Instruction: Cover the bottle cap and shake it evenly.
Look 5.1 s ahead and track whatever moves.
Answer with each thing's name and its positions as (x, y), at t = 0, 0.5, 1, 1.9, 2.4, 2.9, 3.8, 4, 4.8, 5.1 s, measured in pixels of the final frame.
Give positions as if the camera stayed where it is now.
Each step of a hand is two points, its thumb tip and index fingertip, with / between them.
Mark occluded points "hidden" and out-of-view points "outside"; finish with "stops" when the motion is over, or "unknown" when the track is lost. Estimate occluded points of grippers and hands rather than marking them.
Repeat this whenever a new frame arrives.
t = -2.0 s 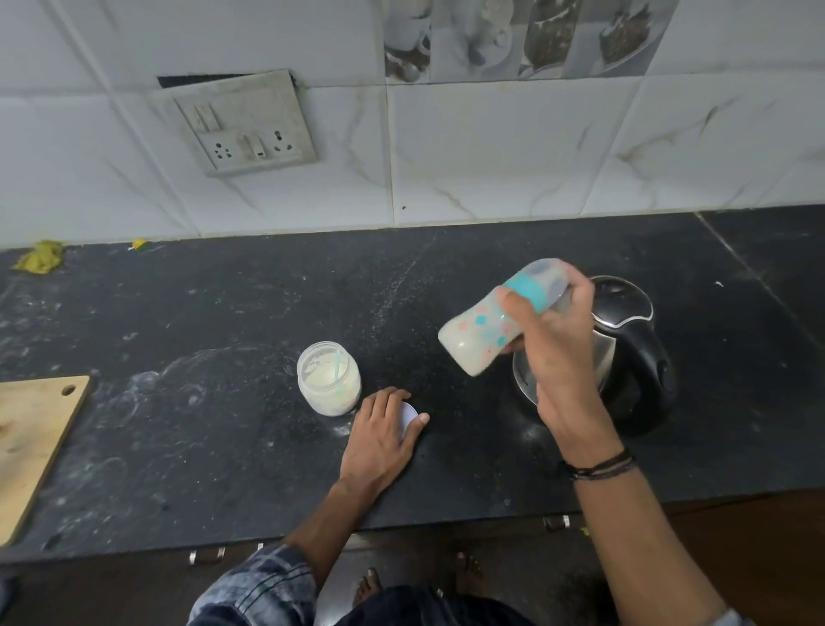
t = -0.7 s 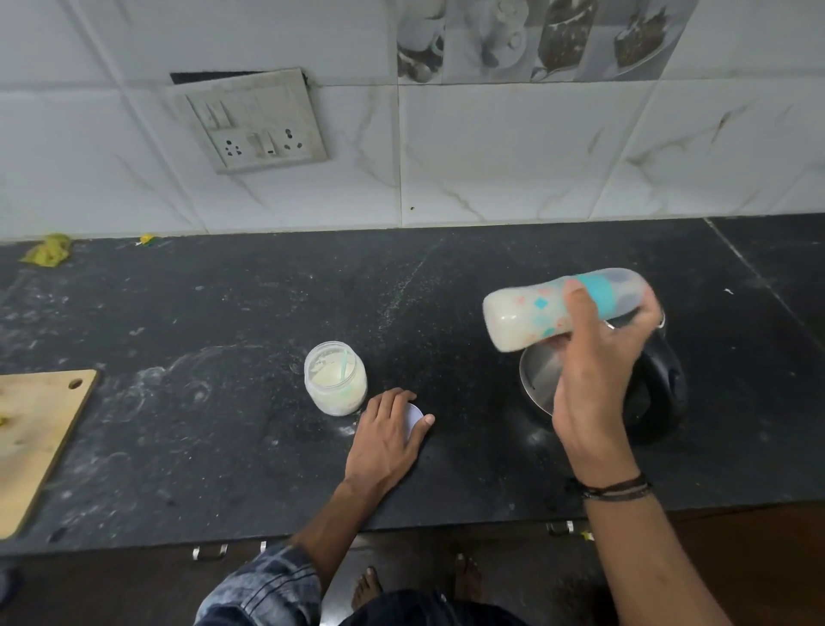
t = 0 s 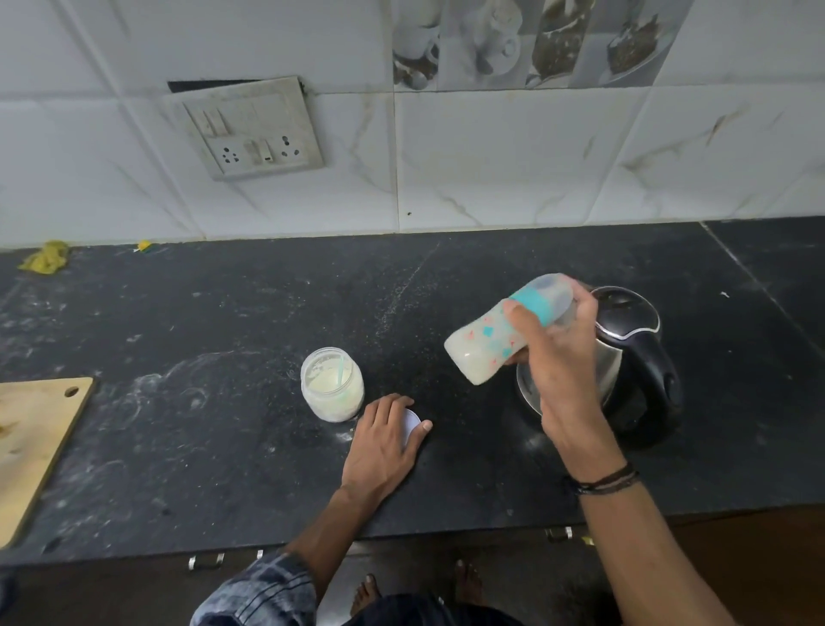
baby bottle with teal collar: (509, 328) (521, 322) (556, 314) (553, 305) (543, 315) (513, 333) (539, 324) (514, 331) (557, 316) (560, 315)
right hand: (519, 299)/(567, 277) (522, 296)/(571, 279) (551, 295)/(601, 289) (551, 284)/(599, 280) (546, 294)/(590, 291) (514, 308)/(563, 285) (544, 303)/(592, 289) (529, 305)/(574, 286) (557, 294)/(609, 289) (564, 293)/(609, 288)

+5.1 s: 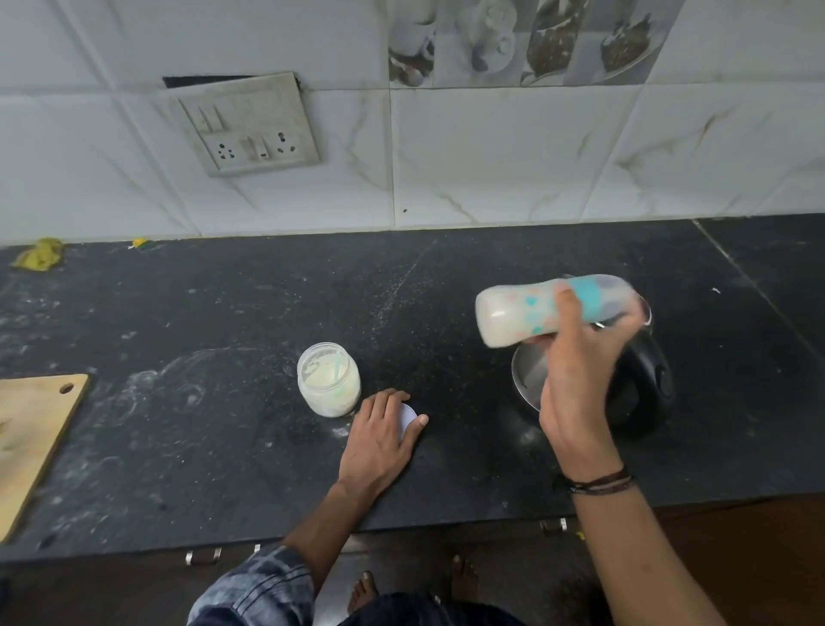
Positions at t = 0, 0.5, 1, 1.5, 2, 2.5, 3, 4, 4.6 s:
baby bottle with teal collar: (553, 308) (555, 316) (512, 332) (536, 316) (567, 303) (522, 318) (512, 321) (537, 317) (556, 308)
right hand: (557, 286)/(600, 281) (561, 292)/(605, 287) (518, 306)/(560, 286) (540, 291)/(585, 281) (572, 287)/(613, 287) (526, 293)/(571, 279) (519, 293)/(563, 275) (542, 295)/(589, 282) (561, 286)/(605, 285)

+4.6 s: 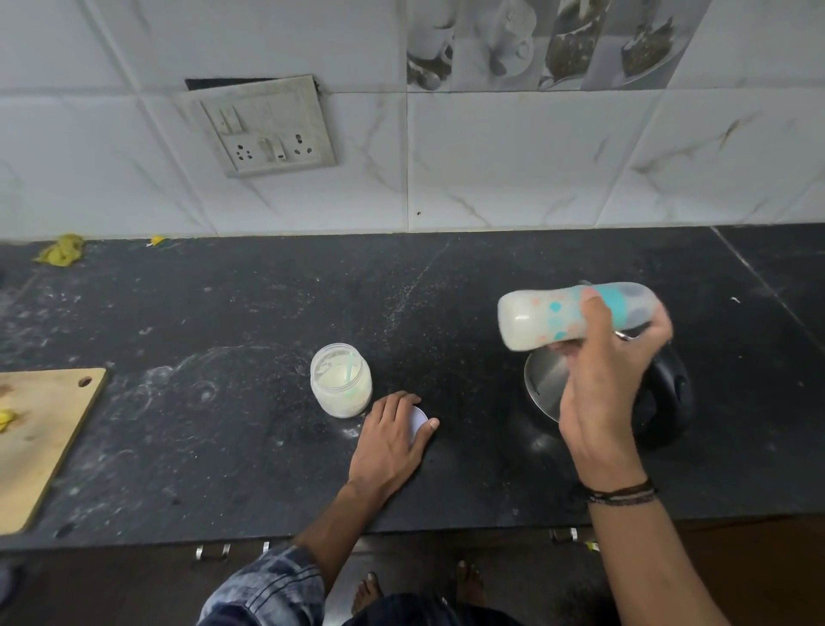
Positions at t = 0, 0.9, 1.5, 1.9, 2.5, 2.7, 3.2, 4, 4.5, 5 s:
baby bottle with teal collar: (575, 315) (563, 325) (579, 317) (546, 320) (527, 332) (579, 317) (554, 324) (525, 332) (510, 327) (456, 365)
left hand: (432, 417)/(417, 401) (432, 418)/(417, 402) (432, 417)/(417, 400) (432, 417)/(417, 400) (432, 417)/(417, 400) (432, 417)/(418, 399) (432, 417)/(417, 400) (432, 417)/(417, 401) (434, 418)/(417, 400) (443, 439)/(421, 402)
right hand: (581, 293)/(626, 293) (568, 303)/(613, 295) (580, 299)/(627, 300) (549, 297)/(599, 288) (539, 305)/(585, 287) (580, 297)/(626, 293) (561, 302)/(611, 290) (532, 309)/(578, 290) (508, 311)/(564, 283) (443, 377)/(462, 323)

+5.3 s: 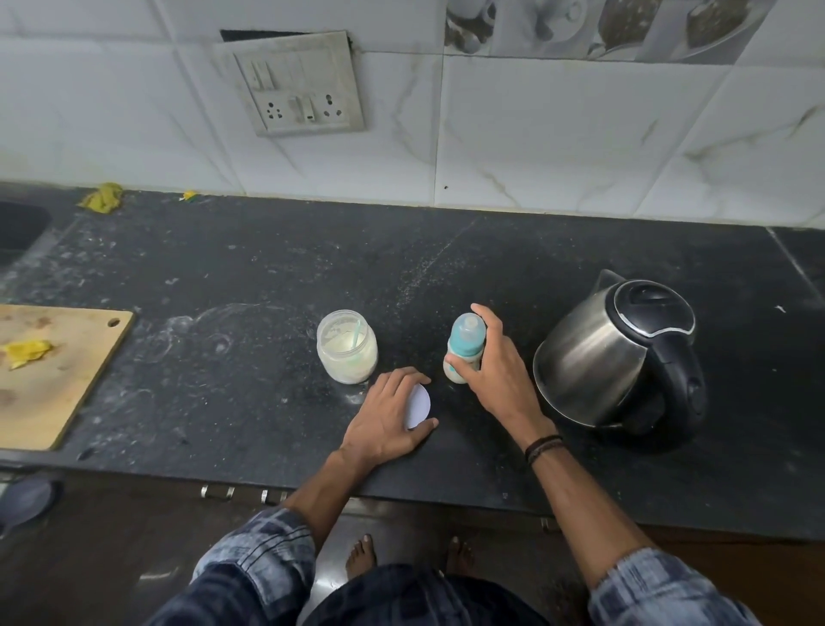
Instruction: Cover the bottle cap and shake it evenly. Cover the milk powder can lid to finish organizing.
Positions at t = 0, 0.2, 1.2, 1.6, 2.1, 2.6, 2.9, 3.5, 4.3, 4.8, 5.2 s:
round pale lavender jar lid: (414, 405) (413, 405) (380, 380) (365, 346) (353, 334) (337, 333) stops
left hand: (436, 420)/(426, 381) (436, 417)/(425, 381) (388, 359)/(376, 340) (328, 352)/(316, 333) (355, 378)/(319, 329) (362, 369)/(330, 326) stops
right hand: (449, 360)/(474, 307) (445, 365)/(484, 309) (376, 414)/(389, 351) (353, 373)/(372, 310) (344, 359)/(349, 298) (334, 355)/(329, 301) (325, 355)/(333, 304) (338, 357)/(347, 307) (325, 354)/(331, 306) (322, 345)/(339, 302) (325, 348)/(342, 300)

